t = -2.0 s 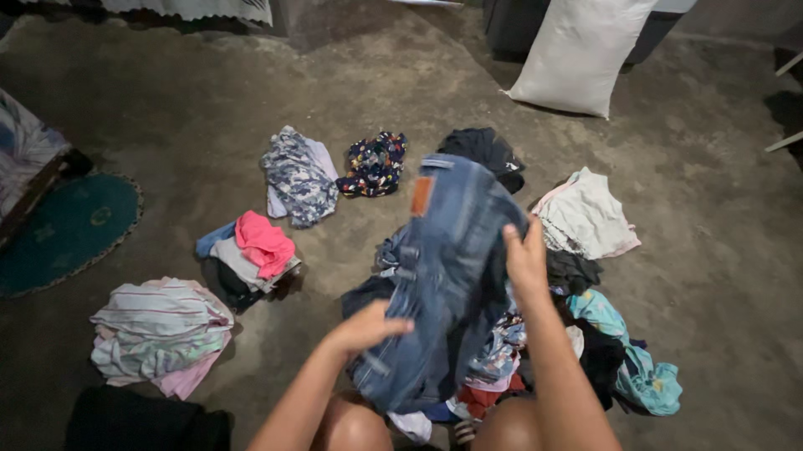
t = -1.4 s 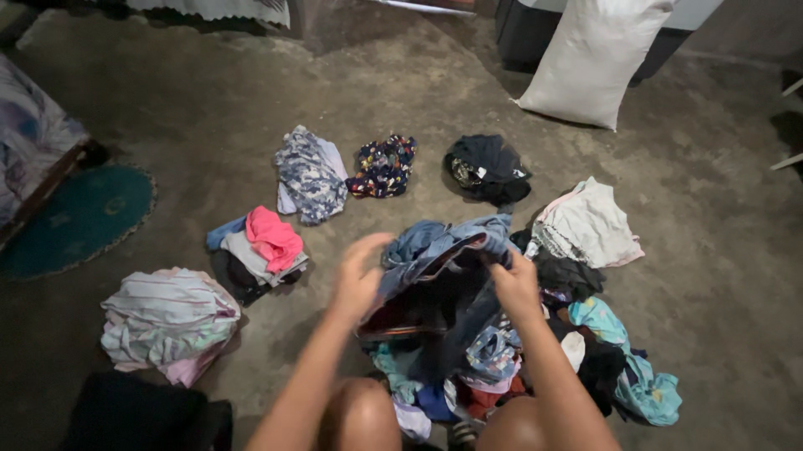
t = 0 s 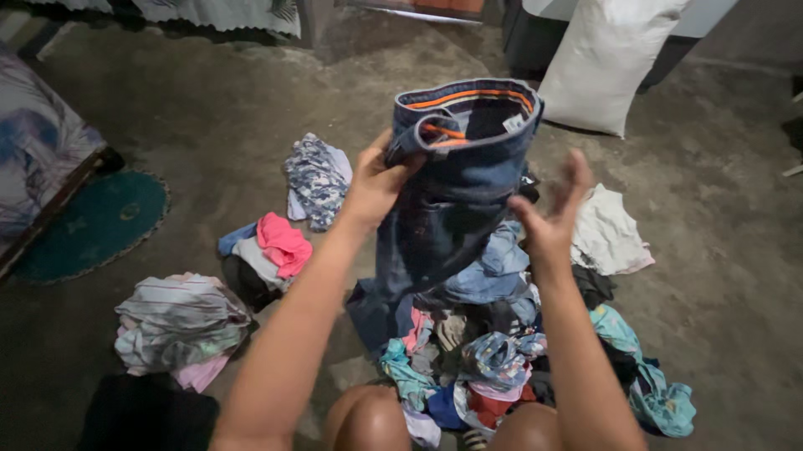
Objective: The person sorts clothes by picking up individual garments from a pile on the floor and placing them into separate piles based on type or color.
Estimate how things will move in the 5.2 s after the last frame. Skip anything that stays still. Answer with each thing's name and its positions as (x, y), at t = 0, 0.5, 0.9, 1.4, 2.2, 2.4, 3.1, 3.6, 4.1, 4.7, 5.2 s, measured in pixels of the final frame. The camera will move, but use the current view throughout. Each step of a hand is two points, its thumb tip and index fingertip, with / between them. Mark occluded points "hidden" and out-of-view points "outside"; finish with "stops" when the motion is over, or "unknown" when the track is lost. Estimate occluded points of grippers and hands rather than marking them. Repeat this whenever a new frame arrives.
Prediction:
dark blue jeans with orange-striped waistband: (445, 207) (426, 145) (440, 130) (454, 134) (466, 145) (473, 160) (411, 289) (346, 254) (351, 262) (314, 264) (262, 357)
left hand: (423, 161)/(424, 134) (407, 182)/(351, 132) (384, 198)/(380, 153) (406, 250)/(412, 224) (392, 263)/(393, 218) (406, 304)/(415, 280) (412, 248)/(423, 241) (289, 294)/(281, 285) (286, 315)/(285, 299) (323, 249)/(279, 235) (308, 315)/(263, 316)
right hand: (509, 207)/(550, 163) (511, 18)/outside outside (517, 6)/(486, 22) outside (557, 18)/(529, 22) (434, 271)/(421, 234) (343, 218)/(335, 210) (460, 178)/(451, 183) (330, 252)/(314, 261) (331, 290)/(312, 304)

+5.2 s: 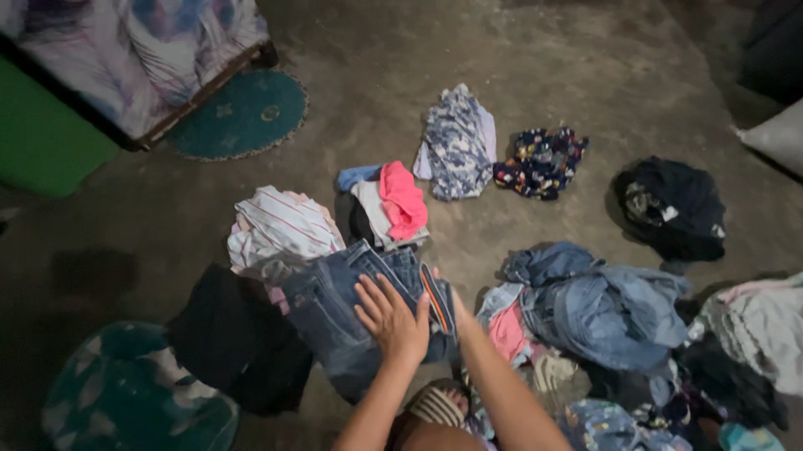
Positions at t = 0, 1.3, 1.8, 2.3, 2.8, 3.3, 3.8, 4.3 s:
dark blue jeans with orange-striped waistband: (361, 313) (380, 329) stops
light blue faded jeans: (612, 316) (614, 306) (796, 375) (662, 352) (658, 398) (621, 365) (623, 353) (618, 348)
left hand: (423, 298)/(379, 280) (547, 280)/(546, 312) (639, 270)/(636, 281) (756, 321)/(720, 271) (688, 395)/(665, 330) (651, 324)/(654, 317) (642, 342)/(616, 298) (643, 297)/(635, 258)
right hand: (444, 273)/(420, 277) (678, 289)/(675, 283) outside (729, 408)/(753, 357) (737, 337)/(718, 327) (623, 399)/(639, 343) (706, 318)/(684, 311) (663, 322)/(648, 309)

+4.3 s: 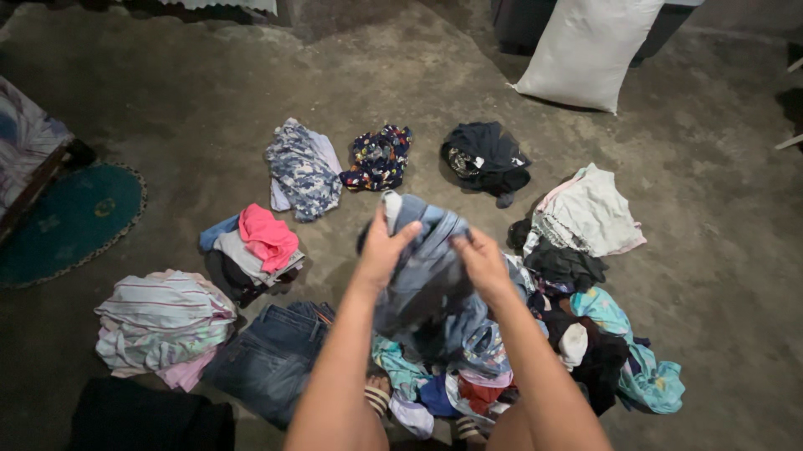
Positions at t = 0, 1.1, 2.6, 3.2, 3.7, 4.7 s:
light blue faded jeans: (424, 269) (433, 269) (447, 96) (400, 171) (408, 200) (538, 234)
left hand: (419, 225)/(407, 200) (388, 228)/(401, 216) (289, 42)/(280, 24) (262, 85)/(264, 69) (344, 136)/(323, 117) (338, 243)/(360, 233)
right hand: (453, 237)/(446, 233) (482, 230)/(466, 235) (642, 66)/(634, 61) (549, 127)/(560, 110) (495, 154)/(498, 134) (671, 198)/(665, 183)

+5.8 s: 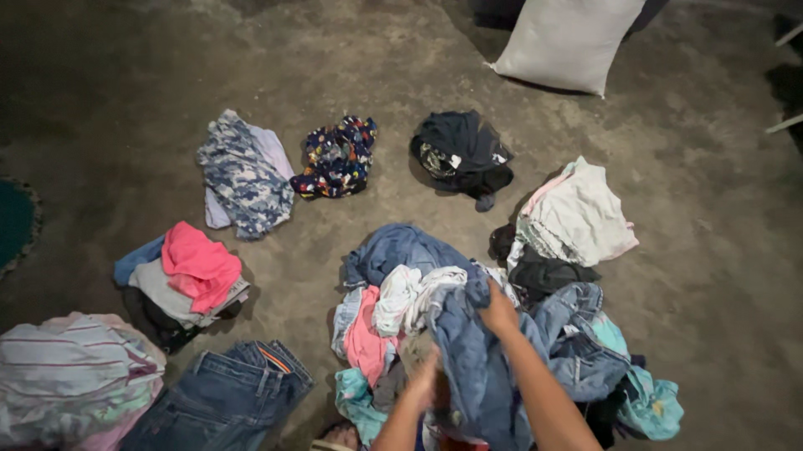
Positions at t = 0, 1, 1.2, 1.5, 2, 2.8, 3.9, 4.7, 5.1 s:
light blue faded jeans: (508, 351) (545, 371) (531, 378) (515, 377) (506, 372) (500, 379) (503, 381) (524, 381) (496, 375)
left hand: (439, 343)/(431, 362) (492, 348)/(498, 326) (442, 290)/(454, 289) (449, 327)/(452, 321) (428, 302)/(414, 293) (432, 343)/(435, 315) (439, 323)/(465, 318) (450, 334)/(459, 325) (377, 300)/(385, 289)
right hand: (478, 310)/(491, 277) (501, 298)/(493, 282) (517, 335)/(487, 303) (488, 327)/(485, 311) (487, 322)/(485, 293) (481, 325)/(470, 327) (487, 306)/(465, 285) (482, 294)/(486, 291) (439, 347)/(431, 319)

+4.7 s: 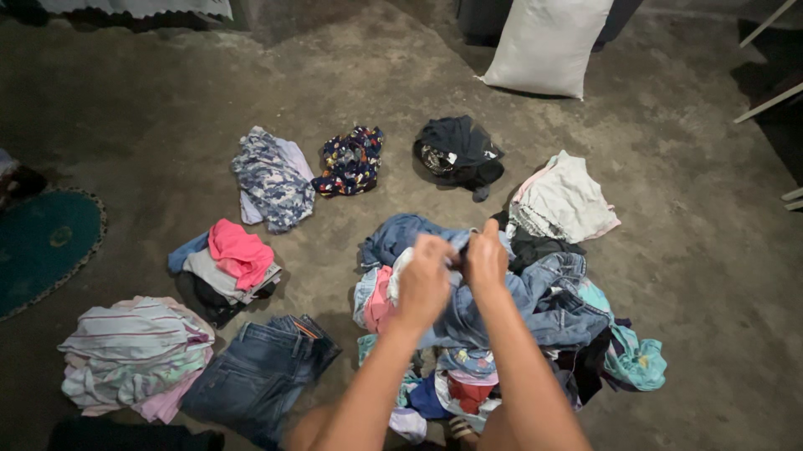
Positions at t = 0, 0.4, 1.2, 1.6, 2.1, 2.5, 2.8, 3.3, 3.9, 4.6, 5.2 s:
light blue faded jeans: (502, 307) (480, 306) (490, 298) (484, 302) (475, 299) (481, 301) (470, 305) (469, 306) (504, 304) (496, 331) (488, 341)
left hand: (439, 265)/(445, 256) (382, 254)/(389, 247) (406, 255)/(410, 235) (442, 307)/(443, 289) (440, 251)/(451, 261) (460, 270)/(461, 260) (429, 268)/(426, 254) (409, 267)/(419, 250) (481, 297)/(473, 282) (373, 345)/(385, 348) (463, 287)/(448, 279)
right hand: (469, 248)/(472, 246) (432, 283)/(425, 263) (486, 232)/(479, 223) (507, 257)/(515, 238) (473, 268)/(480, 263) (502, 270)/(503, 257) (469, 279)/(476, 257) (489, 274)/(489, 260) (610, 318)/(619, 318) (605, 356)/(596, 345) (583, 344)/(571, 342)

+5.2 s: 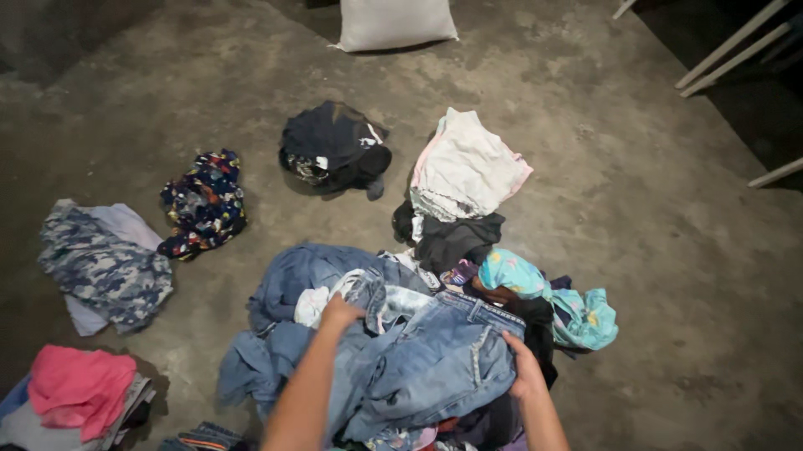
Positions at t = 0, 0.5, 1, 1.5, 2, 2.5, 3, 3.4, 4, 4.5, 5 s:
light blue faded jeans: (408, 363) (341, 333) (178, 375) outside outside (168, 252) outside outside outside (131, 449) outside
left hand: (367, 310)/(352, 303) (262, 243)/(257, 247) (131, 328)/(101, 280) outside (94, 384)/(90, 337) outside/(173, 445) (194, 431)/(215, 397) (118, 380)/(98, 349) outside (69, 428)/(96, 407) outside
right hand: (503, 333)/(492, 333) (448, 243)/(445, 239) (247, 334)/(242, 255) outside outside outside (161, 433)/(177, 366) (142, 444)/(153, 383) outside outside/(147, 395) outside

